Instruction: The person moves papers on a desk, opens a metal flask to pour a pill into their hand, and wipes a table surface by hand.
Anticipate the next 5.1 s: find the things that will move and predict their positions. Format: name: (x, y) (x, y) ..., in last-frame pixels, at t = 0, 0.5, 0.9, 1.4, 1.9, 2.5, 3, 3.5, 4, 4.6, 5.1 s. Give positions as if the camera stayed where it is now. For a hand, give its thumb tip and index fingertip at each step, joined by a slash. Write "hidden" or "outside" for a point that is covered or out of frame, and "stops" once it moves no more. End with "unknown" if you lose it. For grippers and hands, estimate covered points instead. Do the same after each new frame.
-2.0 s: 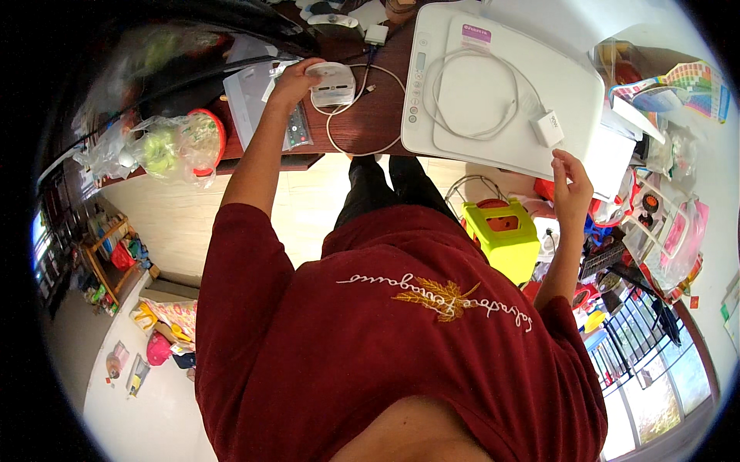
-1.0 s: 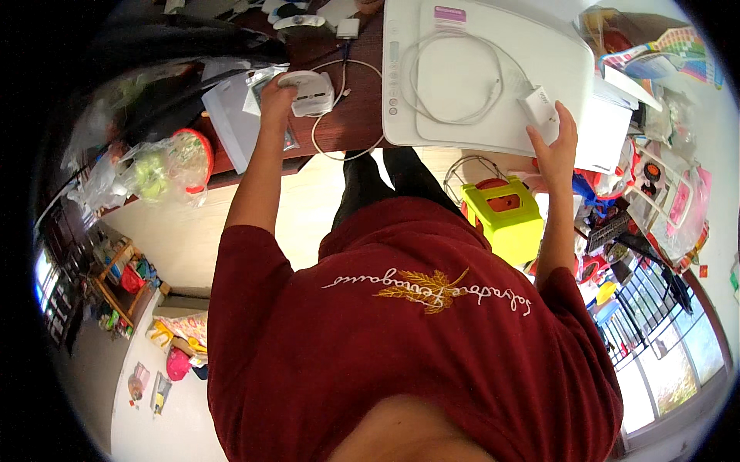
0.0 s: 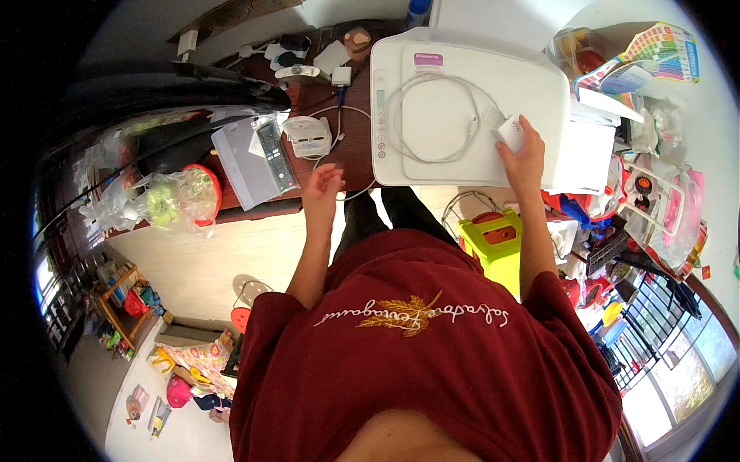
white charger with coiled cable: (510, 134) (505, 133) (485, 131) (481, 130) (489, 129) (498, 138) (494, 138) (528, 128) (521, 123) (532, 118) (534, 117)
left hand: (339, 176)/(334, 164) (406, 127)/(384, 101) (415, 132)/(398, 113) (413, 137)/(395, 116) (438, 146)/(436, 143) (437, 148)/(439, 142) (439, 151)/(437, 141) (458, 144)/(451, 127) (456, 142)/(448, 120) (446, 143)/(439, 120) (438, 154)/(439, 141)
right hand: (503, 146)/(523, 118) (492, 141)/(516, 118) (470, 136)/(498, 119) (469, 139)/(495, 115) (475, 137)/(499, 117) (494, 141)/(497, 121) (487, 146)/(494, 124) (515, 135)/(528, 117) (503, 131)/(526, 113) (517, 124)/(535, 105) (522, 124)/(539, 104)

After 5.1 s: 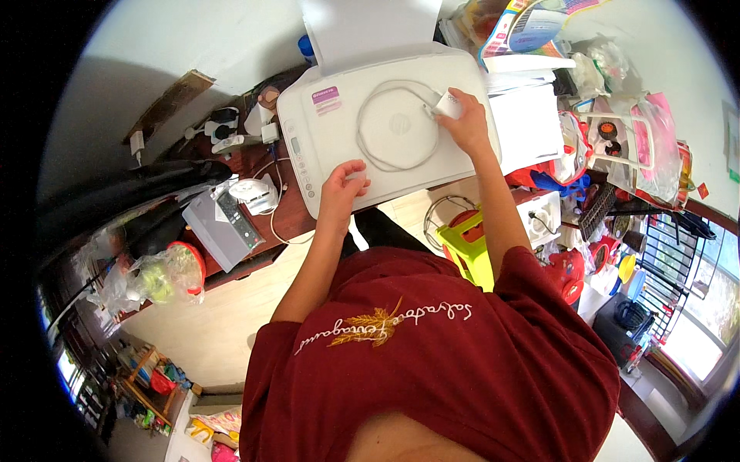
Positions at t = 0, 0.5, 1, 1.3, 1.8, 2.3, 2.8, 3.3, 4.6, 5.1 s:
left hand: (361, 176)/(362, 164) (369, 197)/(372, 190) (380, 211)/(382, 184) (382, 209)/(383, 168) (365, 172)/(379, 135) (391, 303)/(421, 252) (420, 335)/(442, 287) (517, 312)/(528, 279) (451, 249)/(459, 239) (458, 237)/(464, 229)
right hand: (440, 118)/(451, 91) (445, 113)/(460, 88) (331, 238)/(336, 218) (313, 266)/(326, 238) (409, 133)/(387, 95) (349, 260)/(354, 234) (436, 278)/(411, 293) (532, 273)/(519, 252) (460, 213)/(460, 206) (492, 195)/(478, 199)

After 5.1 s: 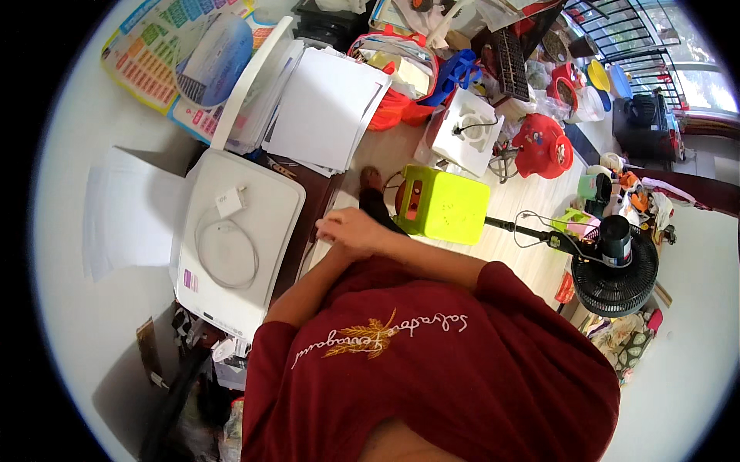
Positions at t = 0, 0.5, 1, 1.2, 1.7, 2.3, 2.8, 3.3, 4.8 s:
bunch of cream handwritten papers: (410, 76) (410, 76) (401, 73) (400, 64) (393, 77) (396, 76) (402, 82) (402, 80) (384, 74)
left hand: (373, 247)/(375, 234) (395, 190)/(389, 189) (401, 142)/(398, 145) (400, 123)/(399, 128) (387, 89)/(389, 93) (386, 83)/(389, 89) (406, 86)/(406, 93) (398, 75)/(400, 78) (381, 71)/(375, 68)
right hand: (321, 224)/(324, 231) (416, 72)/(426, 72) (417, 63)/(415, 66) (417, 57)/(412, 52) (408, 98)/(393, 71) (408, 70)/(402, 63) (422, 80)/(413, 68) (431, 88)/(426, 78) (413, 86)/(404, 79)

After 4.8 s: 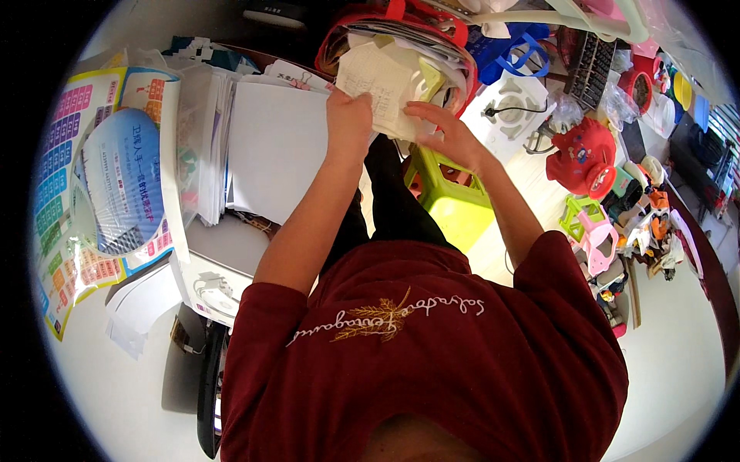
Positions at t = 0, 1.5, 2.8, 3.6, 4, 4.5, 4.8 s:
bunch of cream handwritten papers: (382, 87) (382, 114) (388, 116) (396, 126) (387, 137) (372, 159) (372, 160)
yellow paper sheet: (428, 79) (428, 79) (368, 67) (386, 58) (361, 66) (366, 63) (369, 68)
left hand: (372, 94)/(367, 75) (370, 118)/(367, 100) (368, 125)/(366, 107) (375, 134)/(375, 116) (367, 145)/(366, 122) (335, 172)/(333, 153) (336, 174)/(335, 154)
right hand: (420, 130)/(411, 106) (395, 62)/(385, 46) (384, 81)/(373, 61) (409, 63)/(402, 46) (391, 93)/(384, 72) (391, 87)/(381, 61) (387, 87)/(378, 65)

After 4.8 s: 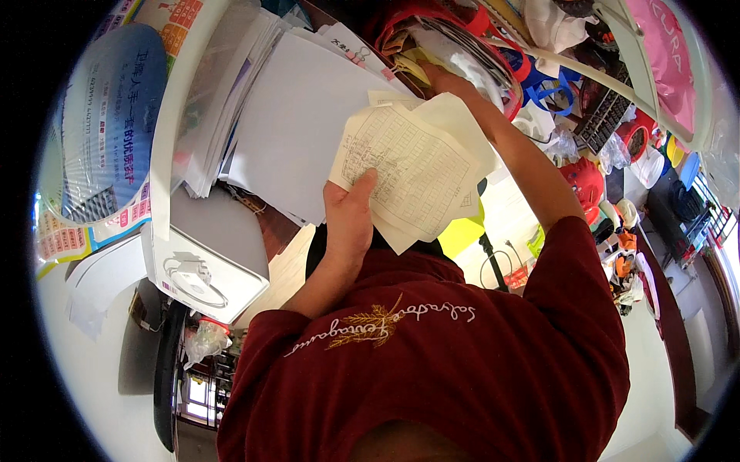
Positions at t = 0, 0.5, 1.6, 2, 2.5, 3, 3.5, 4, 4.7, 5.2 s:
bunch of cream handwritten papers: (413, 165) (407, 166) (417, 168) (428, 162) (471, 92) (455, 107) (441, 72) (449, 75) (467, 86) (467, 86)
yellow paper sheet: (419, 64) (414, 66) (469, 66) (423, 63) (418, 63) (412, 64) (406, 64) (406, 64) hidden hidden
left hand: (371, 171)/(371, 148) (367, 175)/(367, 152) (381, 176)/(384, 156) (384, 169)/(386, 148) (425, 83)/(429, 61) (445, 73)/(442, 45) (434, 111)/(429, 97) (450, 173)/(460, 146) (404, 233)/(406, 216) (306, 267)/(323, 257)
right hand: (423, 87)/(419, 61) (414, 94)/(409, 50) (480, 49)/(459, 22) (441, 75)/(435, 42) (505, 82)/(486, 61) (455, 105)/(466, 85) (444, 118)/(460, 88) (454, 126)/(465, 102) (340, 268)/(346, 251) (279, 333)/(273, 322)

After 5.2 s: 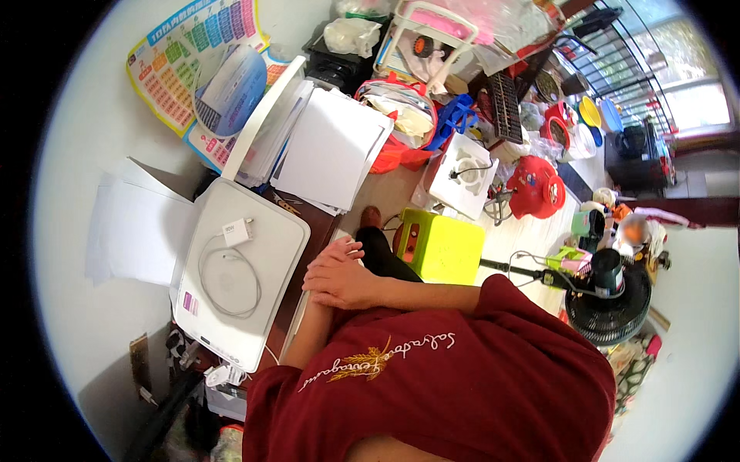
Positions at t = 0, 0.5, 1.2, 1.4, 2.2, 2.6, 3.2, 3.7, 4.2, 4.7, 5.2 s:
left hand: (338, 242)/(352, 235) (335, 242)/(354, 233) (340, 235)/(338, 231) (331, 239)/(337, 227) (310, 248)/(336, 239) (312, 250)/(338, 237) (319, 272)/(337, 258) (406, 289)/(415, 276) (493, 363)/(495, 352) (528, 396)/(523, 393) (527, 373)/(526, 367)
right hand: (316, 300)/(310, 286) (317, 288)/(320, 263) (359, 214)/(357, 256) (321, 241)/(303, 235) (298, 288)/(294, 258) (307, 302)/(302, 280) (311, 322)/(311, 296) (394, 325)/(393, 305) (477, 380)/(483, 361) (526, 387)/(523, 385) (555, 374)/(543, 382)

